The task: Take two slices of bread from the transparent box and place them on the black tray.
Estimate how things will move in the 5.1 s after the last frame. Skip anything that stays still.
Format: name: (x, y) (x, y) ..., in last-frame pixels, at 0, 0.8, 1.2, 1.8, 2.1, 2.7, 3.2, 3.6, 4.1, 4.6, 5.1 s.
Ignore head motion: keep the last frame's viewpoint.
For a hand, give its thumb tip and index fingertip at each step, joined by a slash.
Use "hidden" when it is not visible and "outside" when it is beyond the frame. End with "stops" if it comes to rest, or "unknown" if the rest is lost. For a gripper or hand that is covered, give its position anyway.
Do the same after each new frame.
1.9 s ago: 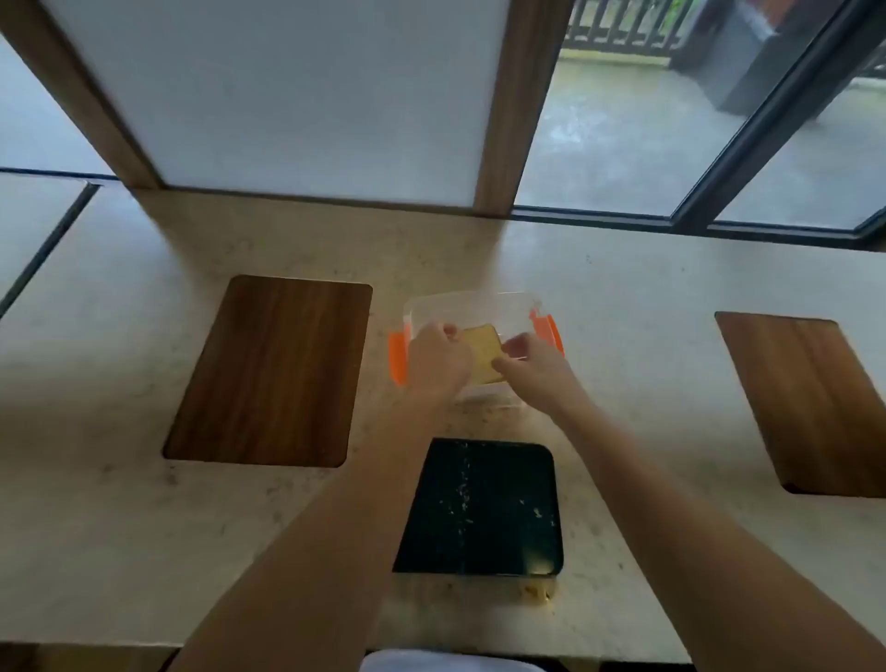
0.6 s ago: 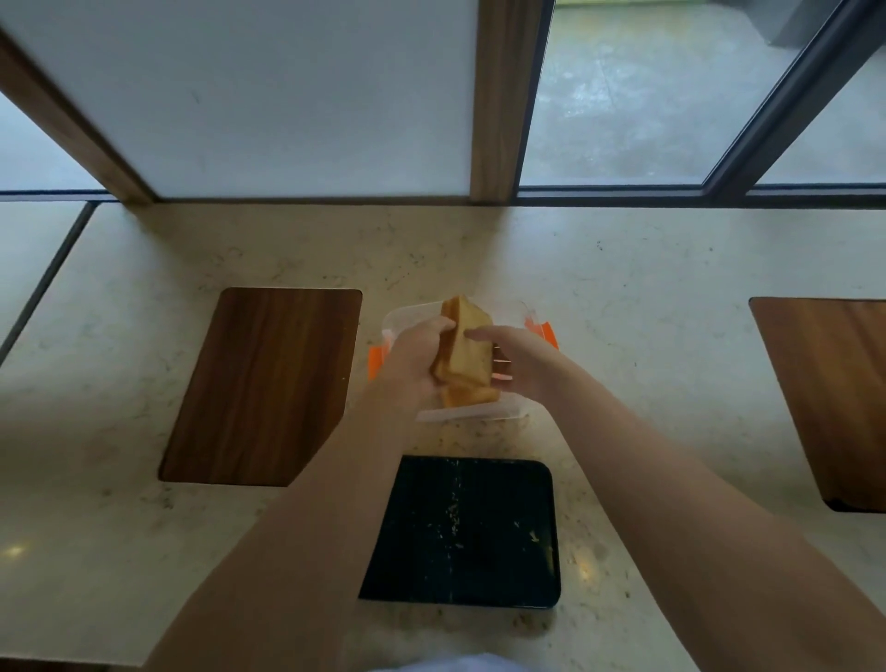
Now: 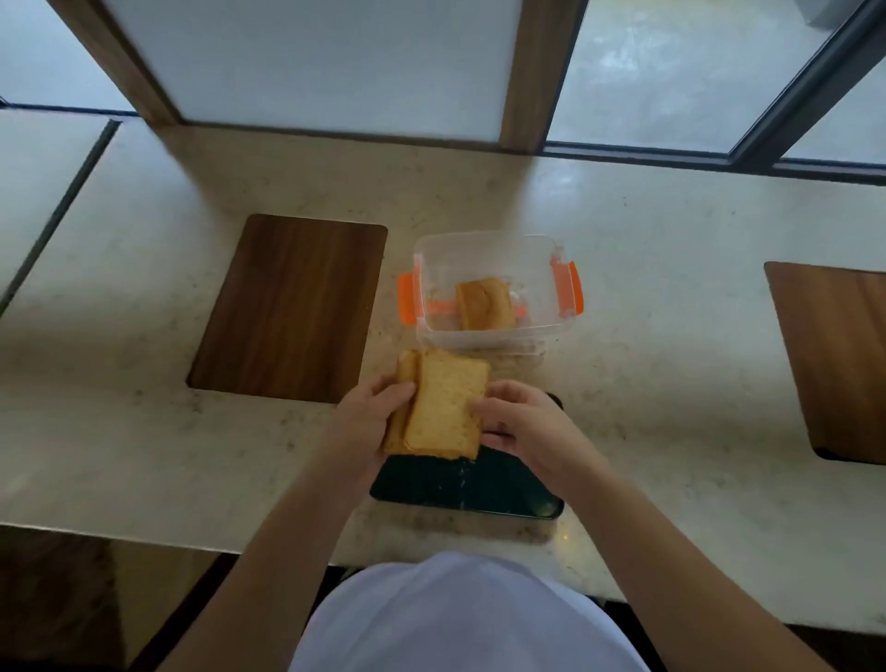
pale bread slice: (447, 405) (451, 462) (445, 414) (426, 412) (422, 414) (414, 408) (423, 407) stops
pale bread slice: (403, 399) (385, 473) (344, 468) (337, 476) (349, 475) (355, 477) (391, 460) (413, 457) (420, 454) (411, 470) (411, 469)
left hand: (411, 383)/(420, 379) (371, 451)/(372, 445) (330, 448)/(328, 444) (322, 456)/(324, 453) (333, 455)/(334, 452) (336, 458)/(340, 455) (382, 455)/(375, 441) (393, 445)/(370, 418) (393, 462)/(388, 439) (383, 467)/(373, 448) (378, 476)/(387, 458)
right hand: (470, 401)/(469, 395) (462, 461)/(468, 455) (447, 419)/(453, 416) (441, 437)/(453, 437) (439, 443)/(471, 416) (424, 437)/(455, 402) (418, 476)/(420, 482) (433, 470)/(434, 459) (443, 438)/(460, 428) (444, 460)/(453, 443) (441, 470)/(448, 452)

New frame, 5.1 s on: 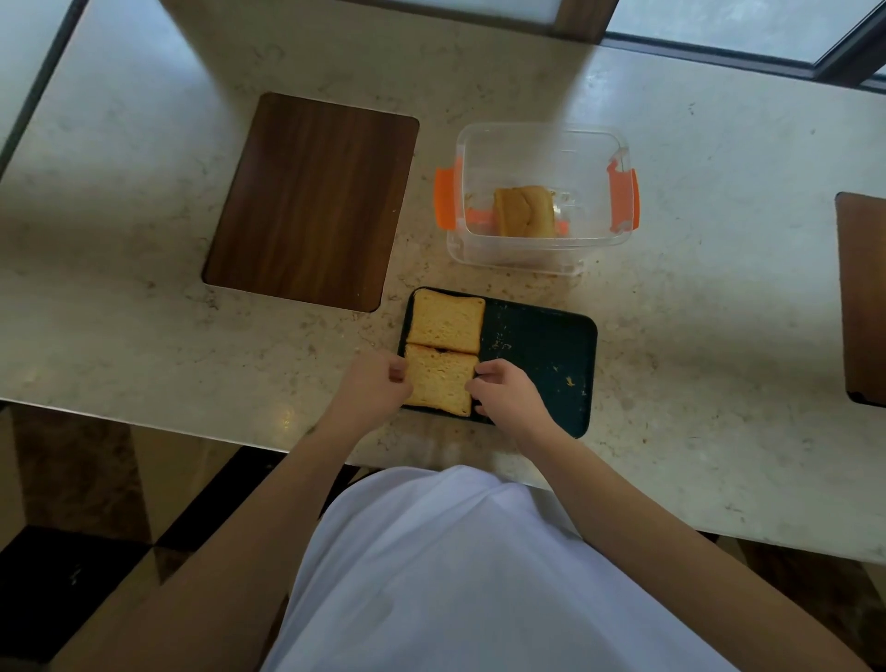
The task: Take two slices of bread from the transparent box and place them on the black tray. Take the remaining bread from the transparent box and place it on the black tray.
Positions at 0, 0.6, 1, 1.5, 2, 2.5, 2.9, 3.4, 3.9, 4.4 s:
brown crust end slice of bread: (525, 212) (525, 212) (525, 212) (525, 212) (532, 227) (543, 194) (597, 163) (504, 333) (521, 342) (527, 360)
pale bread slice: hidden hidden hidden hidden hidden (530, 212) (570, 172) (545, 244) (524, 305) (506, 356)
left hand: (405, 384)/(414, 367) (430, 405)/(444, 368) (484, 287)/(493, 272) (538, 176)/(533, 188) (519, 196)/(512, 211) (532, 173)/(532, 183) (599, 126)/(575, 137) (492, 313)/(493, 307) (497, 325)/(503, 327) (506, 341)/(517, 344)
right hand: (469, 383)/(475, 367) (460, 388)/(465, 366) (490, 287)/(489, 286) (536, 189)/(554, 200) (543, 202)/(537, 210) (542, 180)/(560, 204) (588, 134)/(596, 135) (546, 326)/(563, 313) (491, 363)/(532, 342) (519, 368)/(551, 350)

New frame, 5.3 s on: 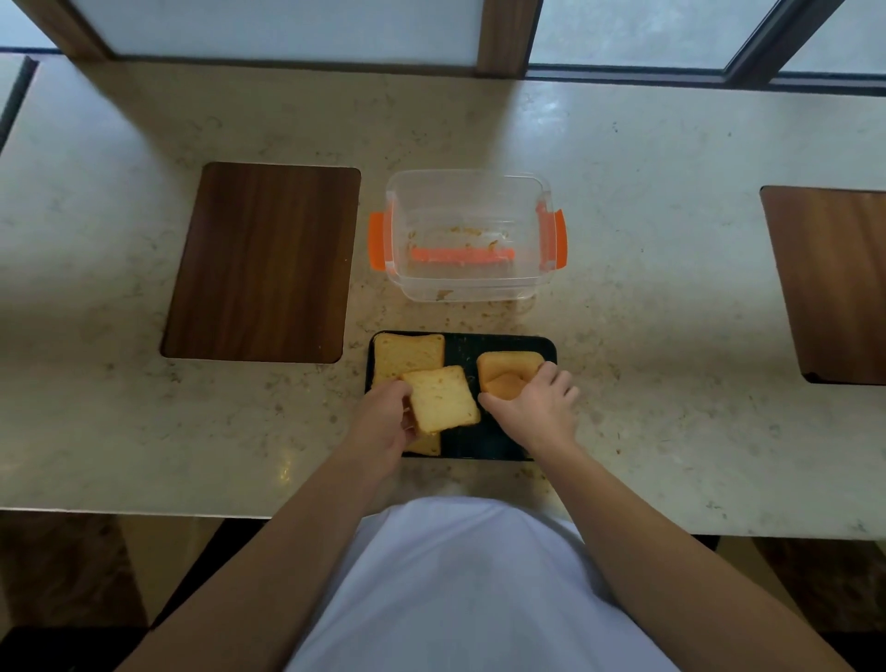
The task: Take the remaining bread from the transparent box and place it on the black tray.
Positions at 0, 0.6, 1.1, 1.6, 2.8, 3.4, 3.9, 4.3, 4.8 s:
pale bread slice: (442, 398) (445, 397) (452, 394) (467, 390) (544, 434) (539, 430) (522, 422) stops
left hand: (409, 392)/(416, 383) (410, 390)/(420, 382) (414, 386)/(423, 380) (424, 378)/(436, 371) (484, 411)/(481, 403) (493, 402)/(484, 390) (505, 418)/(507, 374) (427, 382)/(425, 360) (386, 392)/(386, 374)
right hand: (481, 393)/(544, 368) (517, 411)/(508, 351) (519, 398)/(517, 340) (504, 362)/(512, 337) (548, 423)/(551, 415) (528, 430)/(528, 396) (509, 425)/(515, 370) (485, 388)/(498, 356) (433, 389)/(444, 368)

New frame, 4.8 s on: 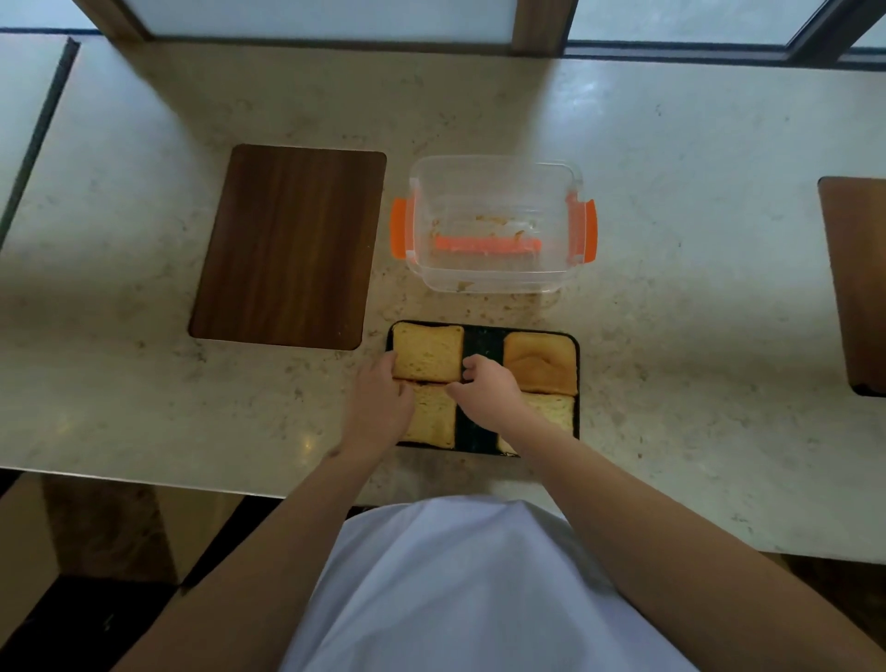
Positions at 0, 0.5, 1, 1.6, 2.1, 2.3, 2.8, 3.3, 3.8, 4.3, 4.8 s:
pale bread slice: (426, 352) (443, 353) (444, 354) (444, 354) (444, 354) (445, 354) (435, 352) stops
left hand: (403, 383)/(404, 364) (426, 378)/(413, 352) (391, 410)/(387, 391) (406, 420)/(397, 396) (415, 389)/(423, 375) (422, 376)/(414, 351) (417, 372)/(402, 350) (416, 379)/(406, 356) (416, 376)/(402, 355) (416, 376)/(408, 349) (516, 376)/(513, 363)
right hand: (450, 381)/(463, 361) (461, 384)/(472, 369) (455, 415)/(469, 394) (450, 425)/(463, 406) (471, 387)/(487, 369) (470, 376)/(487, 352) (453, 378)/(462, 366) (462, 404)/(484, 378) (447, 399)/(467, 373) (476, 391)/(497, 365) (556, 392)/(562, 387)

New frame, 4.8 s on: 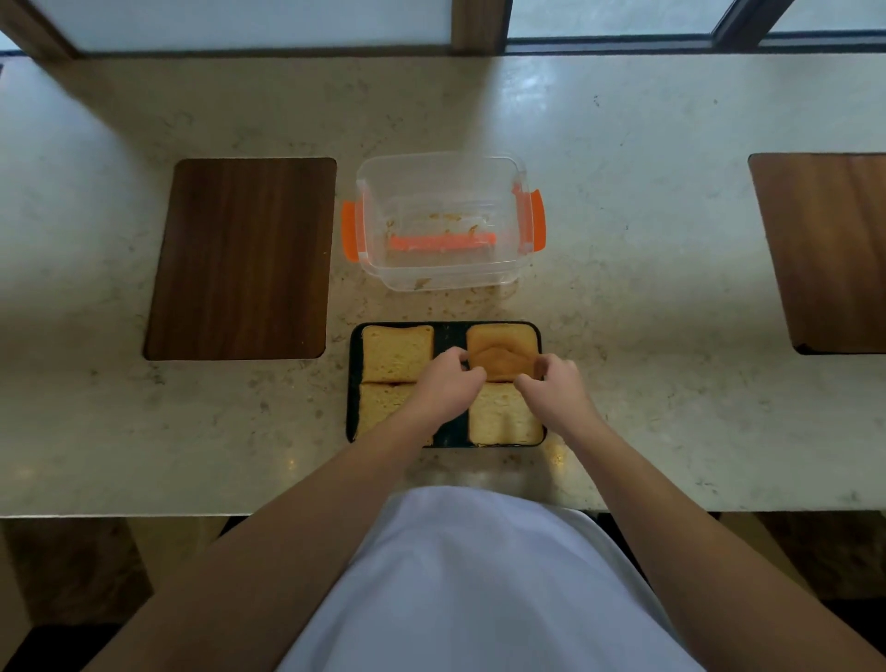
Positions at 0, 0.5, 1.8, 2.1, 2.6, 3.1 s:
brown crust end slice of bread: (503, 352) (484, 351) (484, 352) (489, 352) (492, 354) (469, 372)
pale bread slice: (504, 414) (504, 414) (504, 414) (492, 413) (491, 419) (489, 426)
left hand: (480, 367)/(477, 355) (460, 363)/(451, 349) (463, 364)/(456, 349) (466, 369)/(466, 357) (466, 374)/(472, 364) (446, 336)/(452, 305)
right hand: (520, 379)/(526, 374) (506, 376)/(519, 363) (502, 377)/(515, 358) (509, 377)/(521, 362) (513, 381)/(529, 363) (446, 347)/(461, 320)

